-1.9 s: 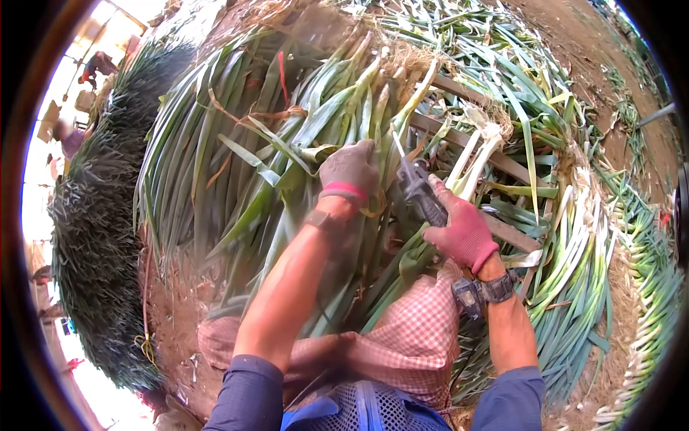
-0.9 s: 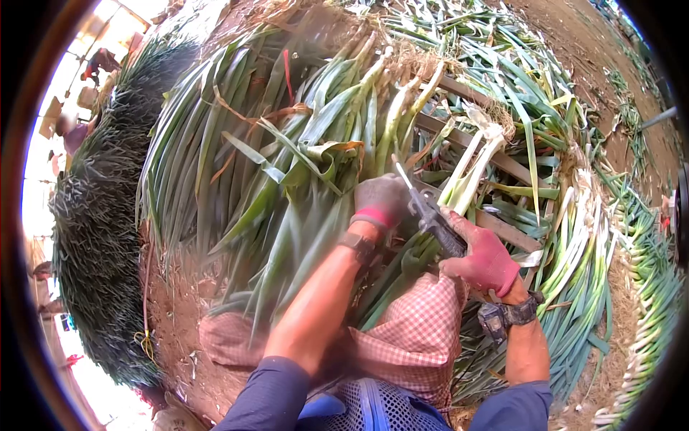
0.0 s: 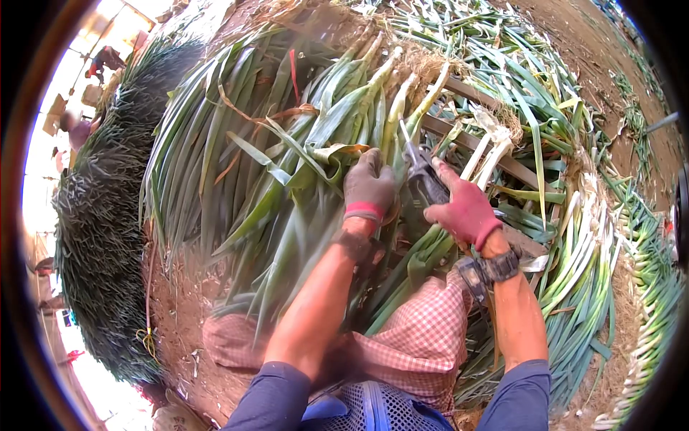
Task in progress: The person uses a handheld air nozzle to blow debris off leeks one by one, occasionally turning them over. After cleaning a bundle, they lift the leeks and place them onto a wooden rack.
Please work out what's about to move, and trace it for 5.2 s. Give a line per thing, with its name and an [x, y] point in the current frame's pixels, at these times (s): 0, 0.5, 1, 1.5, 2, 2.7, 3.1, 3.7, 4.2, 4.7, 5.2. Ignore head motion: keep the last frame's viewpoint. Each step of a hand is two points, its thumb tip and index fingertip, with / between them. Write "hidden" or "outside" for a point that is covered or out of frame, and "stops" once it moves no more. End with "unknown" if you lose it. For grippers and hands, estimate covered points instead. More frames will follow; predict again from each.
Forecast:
black air nozzle gun: [423, 175] [425, 143] [434, 218] [437, 209] [443, 173] [506, 215] [467, 232] [480, 156] [480, 183] [456, 218] [436, 209]
leek with pale green stalk: [391, 129] [393, 127] [401, 143] [401, 144] [403, 149] [457, 214] [465, 198] [465, 198] [465, 198] hidden hidden
leek with yellowish stalk: [420, 110] [420, 110] [420, 110] [420, 110] [420, 110] [420, 110] [435, 158] [443, 151] [442, 154] [486, 197] [473, 179]
left hand: [387, 161]/[378, 148] [392, 172]/[373, 162] [404, 188]/[380, 176] [406, 188]/[383, 169] [410, 193]/[388, 184] [457, 259]/[448, 246] [421, 191]/[416, 184] [423, 187]/[416, 169] [428, 193]/[416, 170] [433, 246]/[427, 229] [403, 172]/[399, 163]
right hand: [433, 213]/[440, 165] [429, 176]/[440, 134] [445, 270]/[453, 210] [450, 258]/[454, 199] [446, 212]/[461, 164] [492, 249]/[519, 204] [464, 270]/[482, 223] [473, 183]/[493, 151] [474, 211]/[494, 176] [461, 270]/[474, 206] [442, 249]/[450, 195]

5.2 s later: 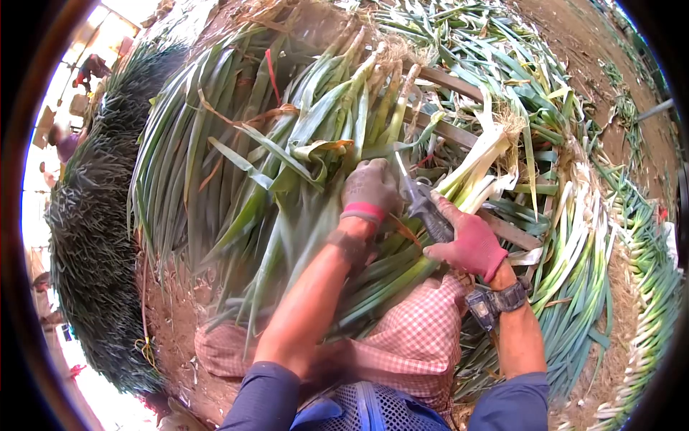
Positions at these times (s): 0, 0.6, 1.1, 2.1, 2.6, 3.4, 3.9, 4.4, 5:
black air nozzle gun: [423, 207] [425, 141] [434, 191] [408, 151] [413, 136] [421, 146] [449, 199] [421, 204] [392, 170]
leek with thick white stalk: hidden hidden hidden hidden hidden hidden hidden [352, 84] [359, 98]
left hand: [388, 169]/[384, 160] [400, 178]/[378, 157] [397, 186]/[382, 170] [371, 163]/[365, 146] [380, 150]/[372, 125] [382, 161]/[374, 146] [368, 97]/[354, 68] [349, 135]/[344, 123] [355, 171]/[347, 163]
right hand: [431, 248]/[437, 191] [432, 172]/[442, 131] [440, 233]/[449, 184] [413, 184]/[421, 138] [415, 164]/[429, 124] [422, 176]/[434, 135] [445, 238]/[467, 190] [419, 247]/[433, 184] [398, 213]/[409, 158]

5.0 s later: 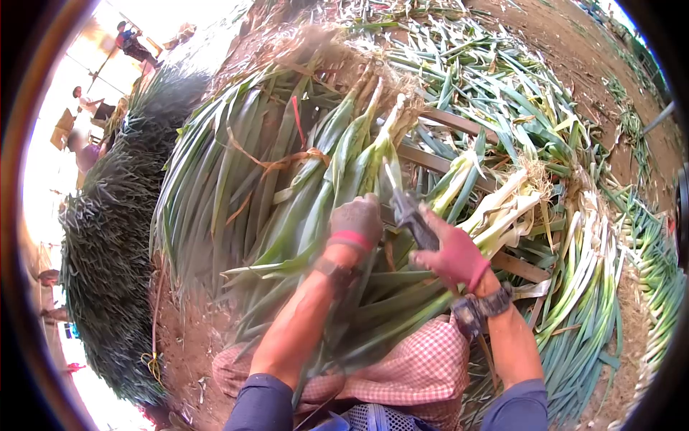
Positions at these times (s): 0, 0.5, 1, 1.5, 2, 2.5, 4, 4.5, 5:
black air nozzle gun: [409, 215] [412, 155] [431, 262] [436, 207] [473, 229] [418, 233] [433, 239] [416, 247] [410, 208]
leek with thick white stalk: [379, 145] [382, 149] [389, 169] [405, 202] [444, 245] [458, 218] [458, 218] hidden hidden
leek with long green leaves: [350, 140] [350, 140] [350, 140] [350, 140] [350, 140] [363, 179] [397, 233] [415, 292] [415, 292]
left hand: [375, 214]/[368, 207] [373, 211]/[369, 207] [398, 228]/[387, 223] [413, 255]/[405, 253] [433, 298]/[429, 287] [359, 197]/[355, 183] [397, 270]/[394, 259] [391, 244]/[387, 239] [377, 198]/[375, 193]
right hand: [414, 255]/[424, 204] [410, 176]/[423, 140] [445, 306]/[447, 247] [435, 233]/[448, 188] [463, 257]/[487, 214] [424, 273]/[434, 216] [433, 277]/[449, 220] [425, 286]/[429, 230] [418, 238]/[426, 193]

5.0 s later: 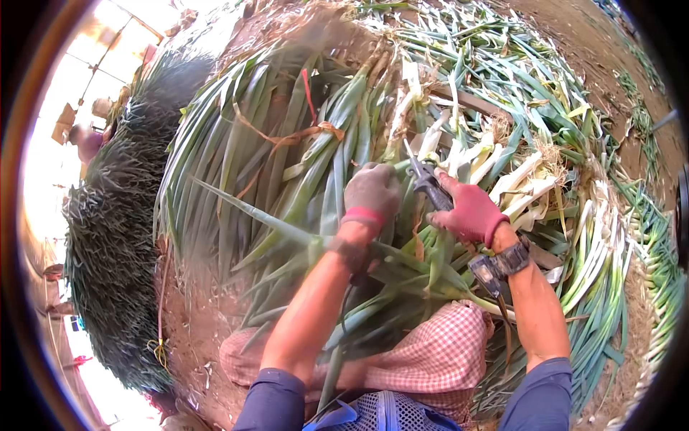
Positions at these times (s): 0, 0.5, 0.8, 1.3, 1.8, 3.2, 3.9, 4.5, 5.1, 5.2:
black air nozzle gun: [427, 185] [424, 200] [426, 146] [431, 169] [474, 243] [427, 154] [454, 212] [404, 206] [422, 147] [425, 174]
leek with peeling white stalk: [395, 135] [394, 140] [395, 142] [402, 138] [444, 188] hidden hidden hidden hidden hidden
leek with pale green stalk: hidden hidden hidden hidden [392, 131] [396, 142] [438, 231] [426, 222] [414, 214] [414, 214]
left hand: [394, 175]/[391, 170] [393, 173]/[381, 177] [396, 179]/[382, 180] [409, 178]/[388, 177] [441, 207]/[414, 210] [378, 183]/[371, 173] [422, 247]/[416, 236] [357, 180]/[355, 174] [375, 183]/[366, 171] [377, 186]/[368, 176]
right hand: [436, 217]/[443, 171] [432, 237]/[440, 188] [426, 172]/[440, 138] [433, 197]/[447, 156] [477, 278]/[492, 215] [425, 179]/[442, 141] [455, 253]/[471, 195] [415, 236]/[422, 188] [426, 174]/[437, 135] [435, 206]/[437, 159]

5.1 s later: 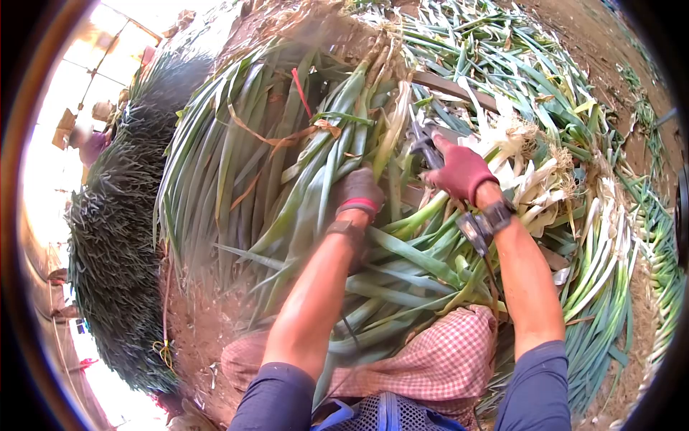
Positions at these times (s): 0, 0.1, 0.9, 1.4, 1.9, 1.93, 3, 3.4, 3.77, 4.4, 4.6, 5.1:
black air nozzle gun: [425, 147] [428, 175] [465, 199] [437, 206] [436, 225] [427, 233] [433, 210] [434, 197] [402, 181] [405, 140] [423, 151] [426, 188]
leek with tan stalk: [386, 149] [388, 151] [420, 182] hidden hidden hidden hidden hidden hidden hidden hidden hidden
slender leek: hidden hidden [362, 130] [400, 180] [396, 174] [395, 173] [410, 175] hidden hidden hidden hidden hidden
leek with broad leaves: hidden hidden hidden hidden hidden hidden [348, 105] [348, 105] [348, 105] [348, 105] [348, 105] [364, 115]
left hand: [376, 184]/[368, 172] [379, 188]/[369, 177] [378, 166]/[360, 144] [375, 250]/[373, 238] [376, 190]/[374, 177] [376, 191]/[373, 179] [391, 213]/[386, 201] [376, 162]/[372, 157] [374, 164]/[367, 160] [377, 165]/[370, 163] [380, 163]/[373, 153] [346, 179]/[343, 175]
right hand: [429, 175]/[440, 134] [440, 209]/[441, 159] [462, 238]/[481, 179] [430, 242]/[448, 177] [437, 265]/[452, 213] [435, 267]/[449, 214] [436, 246]/[447, 194] [433, 236]/[445, 182] [411, 211]/[419, 163] [412, 168]/[420, 127] [426, 181]/[437, 136] [429, 229]/[440, 170]

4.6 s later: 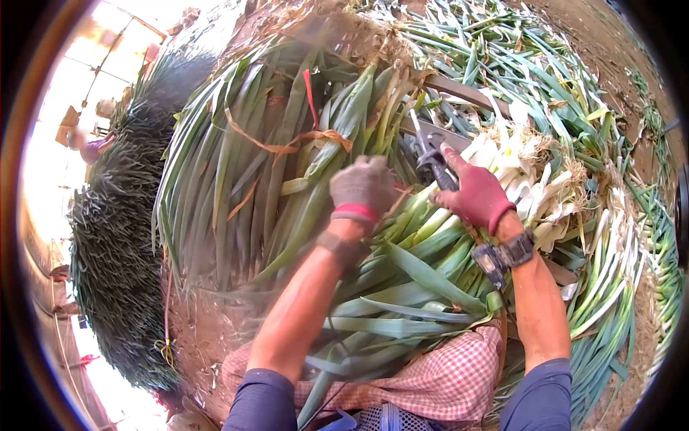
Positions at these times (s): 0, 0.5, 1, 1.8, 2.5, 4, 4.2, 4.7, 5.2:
black air nozzle gun: [434, 162] [437, 206] [404, 191] [424, 126] [439, 220] [429, 158] [429, 125] [424, 220] [431, 213]
leek with broad leaves: [353, 108] [371, 122] [379, 133] [391, 114] [394, 151] [425, 187] stops
leek with pale green stalk: hidden hidden hidden hidden [369, 135] [396, 117] [396, 120] [393, 138] [390, 151]
left hand: [387, 174]/[380, 163] [351, 190]/[348, 186] [370, 203]/[352, 205] [380, 144]/[370, 125] [412, 245]/[399, 233] [383, 156]/[371, 143] [388, 148]/[371, 131] [386, 165]/[365, 151] [385, 181]/[357, 172]
right hand: [436, 195]/[449, 145] [439, 251]/[453, 186] [409, 223]/[423, 172] [421, 147]/[440, 114] [441, 265]/[453, 199] [429, 188]/[445, 146] [427, 147]/[442, 113] [431, 255]/[443, 197] [430, 250]/[446, 195]

